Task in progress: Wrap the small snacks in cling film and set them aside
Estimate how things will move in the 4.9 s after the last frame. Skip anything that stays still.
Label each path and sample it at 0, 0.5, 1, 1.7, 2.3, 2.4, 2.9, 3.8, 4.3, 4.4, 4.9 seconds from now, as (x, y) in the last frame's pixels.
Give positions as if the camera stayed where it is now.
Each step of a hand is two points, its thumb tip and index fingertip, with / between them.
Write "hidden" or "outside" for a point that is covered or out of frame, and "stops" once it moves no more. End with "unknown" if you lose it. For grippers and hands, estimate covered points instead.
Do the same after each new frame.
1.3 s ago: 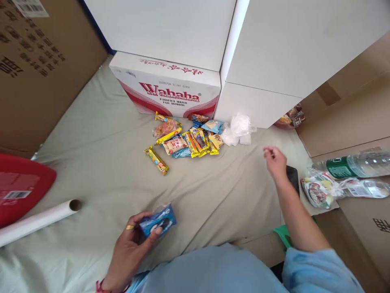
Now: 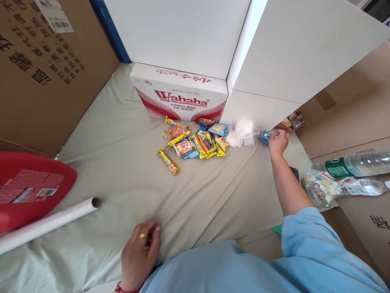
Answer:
clear cling film sheet: (245, 127) (235, 151) (220, 186) (215, 188) (217, 197) (207, 193) (175, 186) (204, 196) (205, 191) (205, 191) (208, 192)
left hand: (158, 227)/(158, 222) (161, 225)/(163, 221) (220, 194)/(216, 188) (200, 192)/(193, 194) (213, 197)/(208, 190) (204, 188)/(201, 190) (171, 189)/(167, 194) (194, 195)/(186, 203) (191, 193)/(188, 200) (189, 195)/(181, 201) (203, 212)/(196, 197)

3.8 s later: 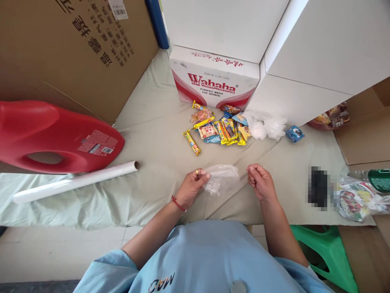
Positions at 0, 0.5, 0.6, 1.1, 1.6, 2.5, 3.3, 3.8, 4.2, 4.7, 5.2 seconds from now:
clear cling film sheet: (221, 178) (222, 174) (222, 174) (225, 175) (231, 177) (214, 176) (270, 173) (235, 163) (240, 165) (230, 171) (211, 178)
left hand: (212, 174)/(204, 180) (210, 172)/(206, 179) (208, 174)/(200, 178) (218, 191)/(214, 176) (212, 188)/(213, 174) (175, 150)/(172, 149) (272, 209)/(271, 182) (199, 160)/(196, 168) (207, 169)/(194, 154) (208, 156)/(208, 163) (183, 186)/(190, 183)
right hand: (251, 168)/(248, 173) (239, 175)/(238, 175) (248, 172)/(248, 172) (250, 176)/(252, 176) (262, 174)/(264, 174) (252, 172)/(251, 175) unknown

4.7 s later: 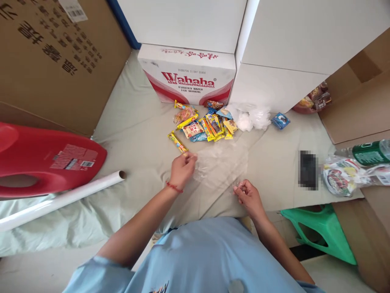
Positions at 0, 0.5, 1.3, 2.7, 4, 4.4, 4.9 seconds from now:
clear cling film sheet: (221, 167) (202, 177) (207, 184) (205, 190) (211, 183) (210, 170) (212, 172)
light blue snack packet: (224, 113) (224, 113) (224, 113) (211, 177) (213, 181) stops
left hand: (196, 155)/(196, 162) (173, 189)/(179, 184) (189, 186)/(191, 170) (180, 188)/(183, 173) (181, 179)/(183, 181) (169, 170)/(172, 164) (212, 185)/(217, 179)
right hand: (233, 186)/(239, 190) (225, 178)/(230, 180) (224, 173)/(220, 166) (213, 182)/(207, 169) (238, 190)/(235, 193) (233, 154)/(232, 152) (212, 157)/(211, 156)

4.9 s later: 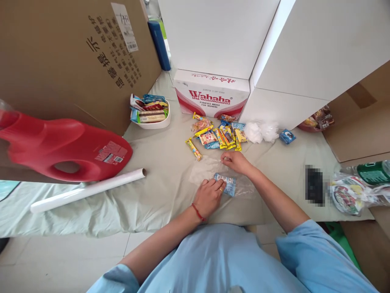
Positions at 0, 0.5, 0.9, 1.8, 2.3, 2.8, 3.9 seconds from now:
clear cling film sheet: (222, 177) (223, 182) (226, 182) (216, 176) (210, 173) (236, 173) (254, 181)
light blue snack packet: (225, 184) (222, 182) (219, 182) (215, 176) (210, 173) (235, 173) (254, 181)
white square bowl: (154, 116) (154, 116) (154, 116) (154, 116) (154, 116) (153, 115) (219, 122)
left hand: (222, 190)/(227, 184) (191, 184)/(198, 182) (209, 183)/(207, 185) (221, 190)/(224, 186) (196, 200)/(202, 201) (164, 129)/(161, 122) (198, 119)/(203, 121)
right hand: (223, 163)/(222, 162) (221, 194)/(212, 190) (221, 195)/(211, 193) (225, 174)/(225, 177) (200, 191)/(199, 184) (241, 180)/(241, 174) (260, 187)/(261, 181)

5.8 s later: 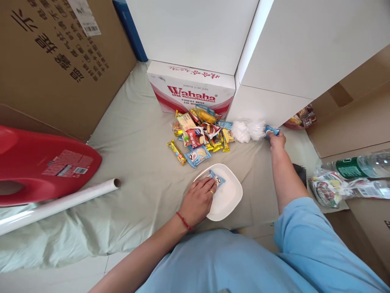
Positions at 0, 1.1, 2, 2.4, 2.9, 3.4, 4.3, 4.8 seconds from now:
dark blue wrapped snack packet: (272, 131) (219, 200) (275, 145) stops
clear cling film sheet: (213, 179) (272, 136) stops
light blue snack packet: (214, 179) (272, 136) stops
white square bowl: (219, 192) (217, 193) (284, 141) (276, 139) stops
small crumpled cling film piece: hidden (257, 158) (257, 158) (257, 158) (257, 159) (214, 186) (217, 184) (202, 194)
left hand: (213, 194)/(220, 184) (198, 195)/(206, 189) (186, 195)/(189, 188) (185, 194)/(188, 188) (202, 193)/(207, 192) (204, 188)/(206, 186) (217, 203)/(214, 201) (197, 184)/(198, 191)
right hand: (269, 129)/(271, 132) (223, 210)/(219, 201) (284, 150)/(281, 148) (270, 155)/(269, 153) (259, 165)/(263, 162) (222, 194)/(218, 193) (217, 184)/(217, 188) (224, 187)/(224, 190)

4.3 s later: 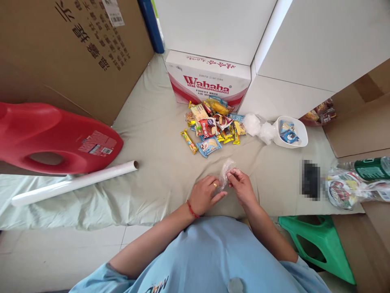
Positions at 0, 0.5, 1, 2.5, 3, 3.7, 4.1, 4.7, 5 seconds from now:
small crumpled cling film piece: (227, 173) (212, 180) (219, 181) (210, 177) (208, 177) (218, 174) (219, 179) (225, 182) (218, 185)
left hand: (226, 191)/(222, 189) (208, 170)/(208, 178) (211, 176)/(210, 178) (194, 164)/(190, 170) (201, 165)/(200, 171) (191, 176)/(190, 180) (194, 179)/(196, 178) (213, 199)/(217, 187) (214, 180)/(214, 181)
right hand: (226, 172)/(226, 177) (234, 175)/(233, 179) (235, 177)/(236, 184) (236, 173)/(236, 174) (215, 184)/(212, 176) (252, 172)/(251, 173) (251, 166)/(249, 166) (212, 182)/(217, 185) (215, 187)/(218, 190)

